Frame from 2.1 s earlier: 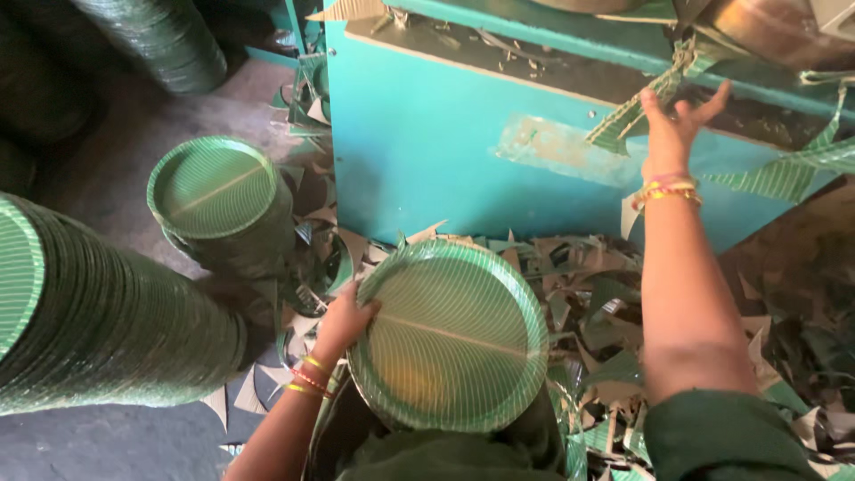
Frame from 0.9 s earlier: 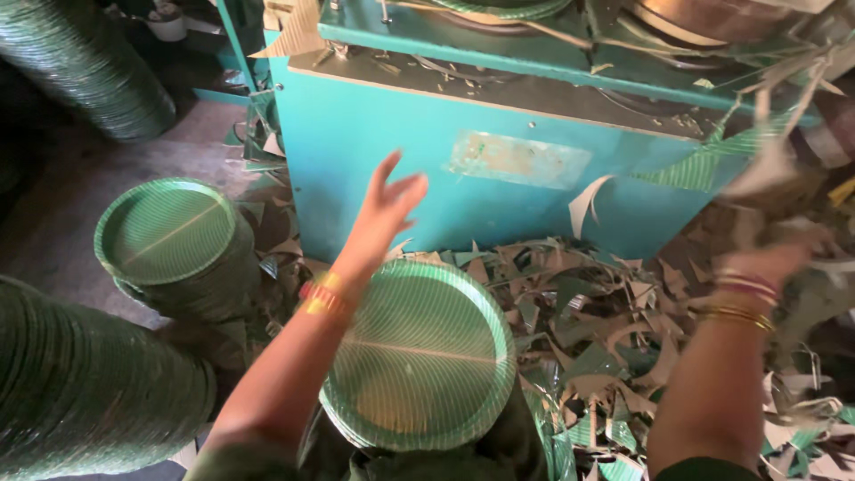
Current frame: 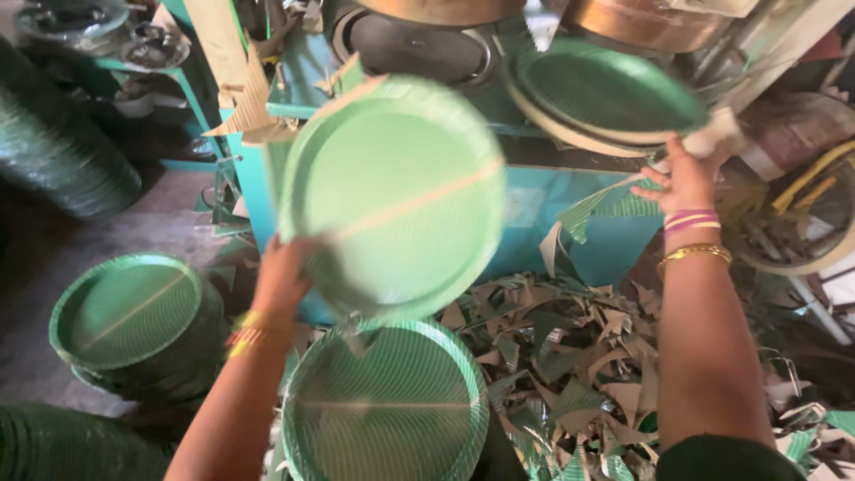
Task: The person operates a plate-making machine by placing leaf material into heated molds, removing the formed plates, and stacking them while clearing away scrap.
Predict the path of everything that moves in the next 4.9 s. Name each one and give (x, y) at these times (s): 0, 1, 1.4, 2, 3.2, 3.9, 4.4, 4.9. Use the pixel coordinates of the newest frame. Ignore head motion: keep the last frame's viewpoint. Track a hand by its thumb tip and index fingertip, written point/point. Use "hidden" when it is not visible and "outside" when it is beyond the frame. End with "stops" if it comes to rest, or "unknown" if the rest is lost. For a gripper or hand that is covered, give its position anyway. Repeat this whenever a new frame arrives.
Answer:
stack of green leaf-pattern plates: (385, 405) (385, 405) (385, 405) (385, 405) (176, 329) (93, 272) (62, 265) (115, 293)
green leaf-pattern plate: (394, 198) (374, 293) (481, 286) (463, 287) hidden hidden hidden hidden
green leaf-pattern plate: (608, 91) (435, 282) (489, 284) (464, 281) (185, 324) (97, 270) (65, 264) (95, 287)
left hand: (312, 257)/(314, 239) (332, 317)/(329, 285) (290, 263)/(251, 246) (240, 282)/(243, 280) (147, 372)/(145, 370) (153, 310)/(178, 327) (120, 313)/(80, 335) (213, 331)/(216, 327)
right hand: (670, 138)/(683, 135) (505, 292)/(506, 272) (559, 304)/(559, 288) (525, 319)/(532, 302) (284, 244)/(279, 245) (362, 300)/(366, 299) unknown

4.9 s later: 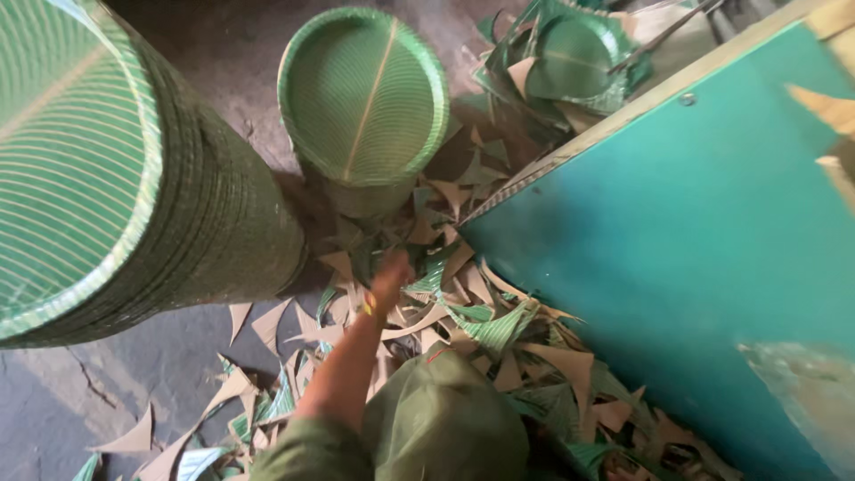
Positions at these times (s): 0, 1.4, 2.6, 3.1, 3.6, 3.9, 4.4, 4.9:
left hand: (402, 254)/(404, 248) outside outside outside unknown
right hand: (601, 458)/(594, 454) outside outside outside outside outside outside outside

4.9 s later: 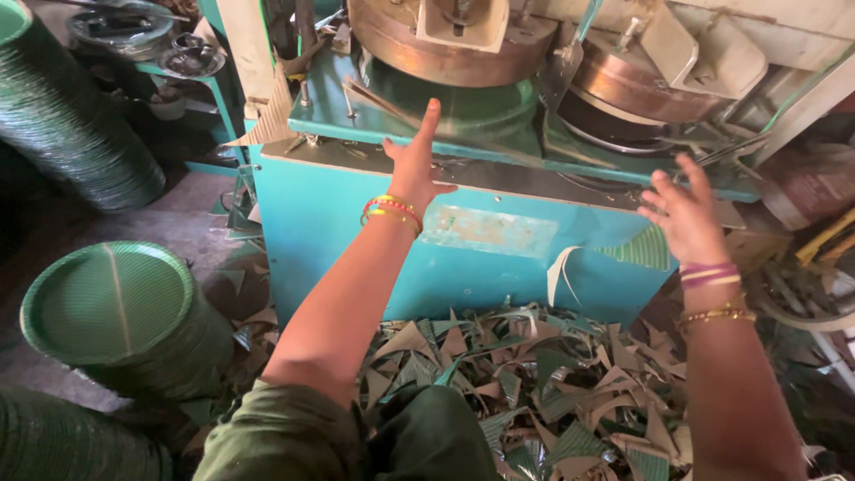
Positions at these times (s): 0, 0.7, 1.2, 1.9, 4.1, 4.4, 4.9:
green leaf-pattern plate: (454, 104) (395, 349) (411, 303) (637, 308) hidden hidden hidden
green leaf-pattern plate: hidden (657, 121) (527, 227) (642, 302) (623, 324) (485, 364) (410, 468)
left hand: (436, 110)/(385, 142) (341, 334)/(333, 315) (359, 295)/(351, 281) (431, 272)/(394, 273) outside (308, 439)/(301, 401) (321, 470)/(300, 408)
right hand: (659, 178)/(674, 160) (694, 166)/(692, 181) (589, 259)/(593, 243) (674, 390)/(705, 380) (636, 432)/(684, 404) (563, 413)/(584, 388) (562, 409)/(552, 393)

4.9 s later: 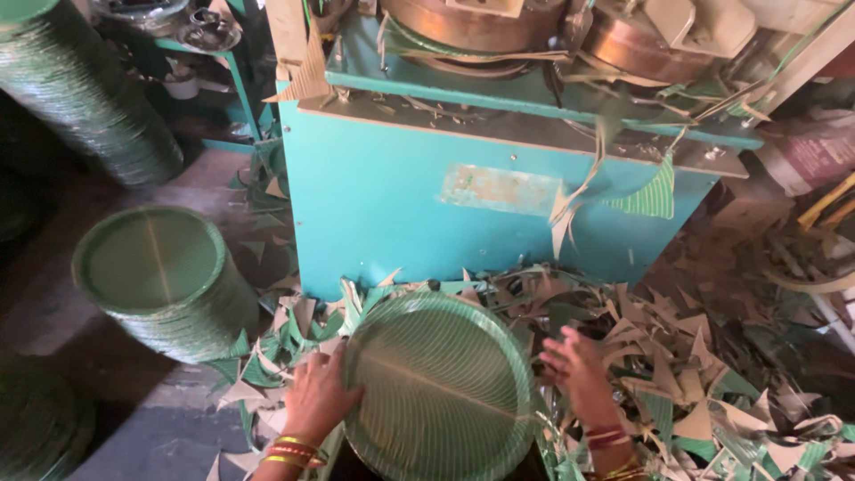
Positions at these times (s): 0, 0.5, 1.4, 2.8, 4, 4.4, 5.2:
green leaf-pattern plate: (437, 387) (426, 371) (426, 371) hidden hidden hidden hidden
green leaf-pattern plate: hidden (486, 83) (397, 267) (409, 366) hidden hidden hidden
green leaf-pattern plate: hidden hidden (579, 116) (416, 356) (423, 344) (415, 351) (415, 335)
green striped trimming scrap: hidden hidden hidden (662, 172) (640, 203) (593, 231) hidden
left hand: (359, 385)/(338, 334) (450, 105)/(402, 126) (319, 250)/(313, 255) (363, 298)/(356, 295) (357, 319)/(339, 310) (345, 321)/(330, 299) (428, 171)/(418, 156)
right hand: (572, 343)/(563, 333) (664, 163)/(674, 157) (628, 156)/(633, 145) (525, 286)/(526, 276) (668, 146)/(671, 139) (589, 288)/(584, 286) (593, 227)/(584, 215)

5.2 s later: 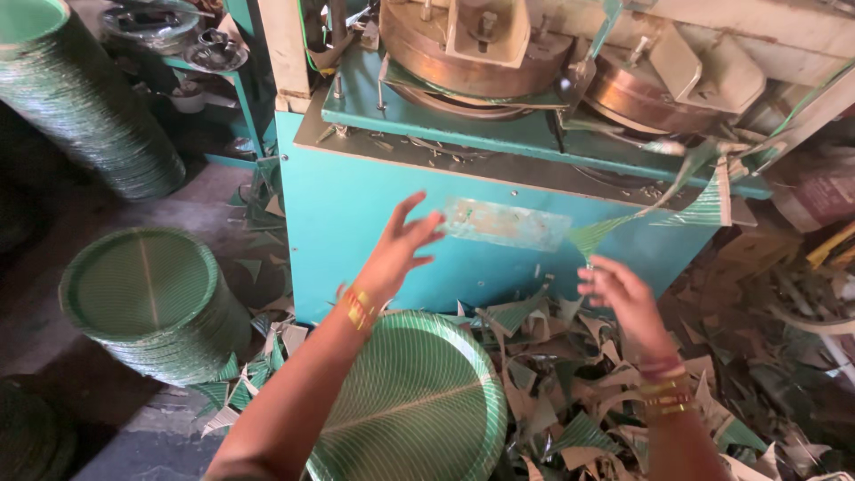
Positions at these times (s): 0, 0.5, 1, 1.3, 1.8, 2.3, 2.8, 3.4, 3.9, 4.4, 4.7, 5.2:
green leaf-pattern plate: hidden (477, 101) (342, 251) (261, 212) (383, 241) (562, 193) hidden hidden hidden hidden hidden hidden
green leaf-pattern plate: hidden hidden hidden (662, 139) (435, 254) (571, 187) (535, 226) (442, 349) (409, 371) (403, 375) (402, 378) (434, 379)
folded green trimming strip: hidden hidden hidden hidden (606, 211) (606, 211) (606, 211) (606, 211) (606, 211) (606, 211) (626, 181) hidden
left hand: (429, 220)/(420, 197) (460, 112)/(415, 132) (273, 238)/(262, 227) (204, 225)/(185, 218) (330, 227)/(333, 213) (263, 182)/(267, 184) (405, 227)/(462, 237) (356, 237)/(359, 259) (359, 303)/(345, 307) (342, 306)/(340, 308) (339, 309)/(337, 310) (393, 253)/(377, 227)
right hand: (604, 276)/(595, 261) (696, 170)/(711, 164) (704, 171)/(731, 177) (687, 171)/(704, 174) (517, 248)/(524, 224) (612, 248)/(621, 237) (595, 283)/(597, 276) (526, 343)/(527, 329) (488, 340)/(489, 326) (592, 270)/(631, 257) (627, 183)/(690, 166) (549, 321)/(549, 301)

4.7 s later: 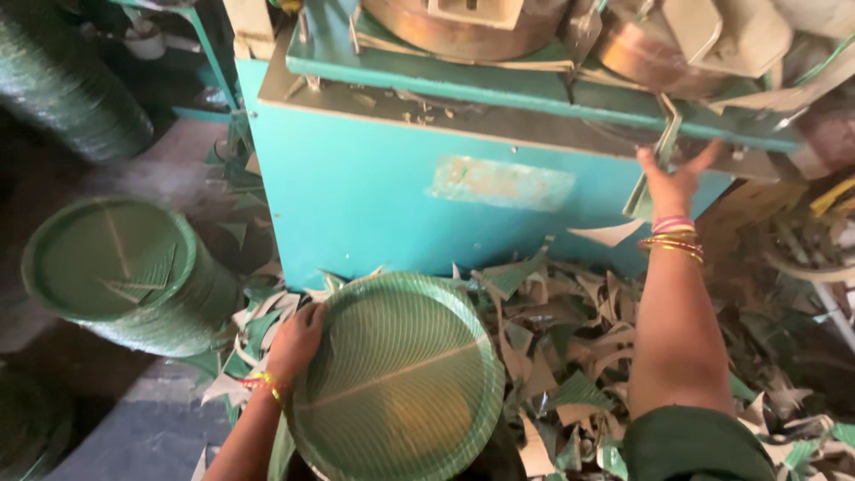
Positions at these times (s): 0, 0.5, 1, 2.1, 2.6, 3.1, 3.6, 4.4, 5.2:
green leaf-pattern plate: (394, 381) (428, 388) (428, 388) (428, 388) (428, 388) (428, 388) (428, 388) (428, 388) hidden
green leaf-pattern plate: hidden hidden (472, 44) (345, 230) (620, 217) (723, 258) (833, 250) (663, 284) (399, 382)
green leaf-pattern plate: hidden hidden hidden (440, 223) (637, 212) (733, 257) (841, 248) (670, 281) (398, 377)
left hand: (322, 308)/(320, 307) (377, 250)/(357, 218) (470, 56)/(406, 88) (304, 247)/(295, 228) (495, 200)/(479, 180) (579, 169)/(581, 165) (475, 166)/(442, 175) (415, 174)/(414, 194) (334, 302)/(327, 297)
right hand: (641, 157)/(715, 136) (551, 310)/(550, 286) (681, 152)/(699, 128) (538, 224)/(537, 210) (722, 270)/(768, 232) (826, 327)/outside (806, 353)/(845, 368) (687, 377)/(722, 358) (489, 375)/(498, 339)

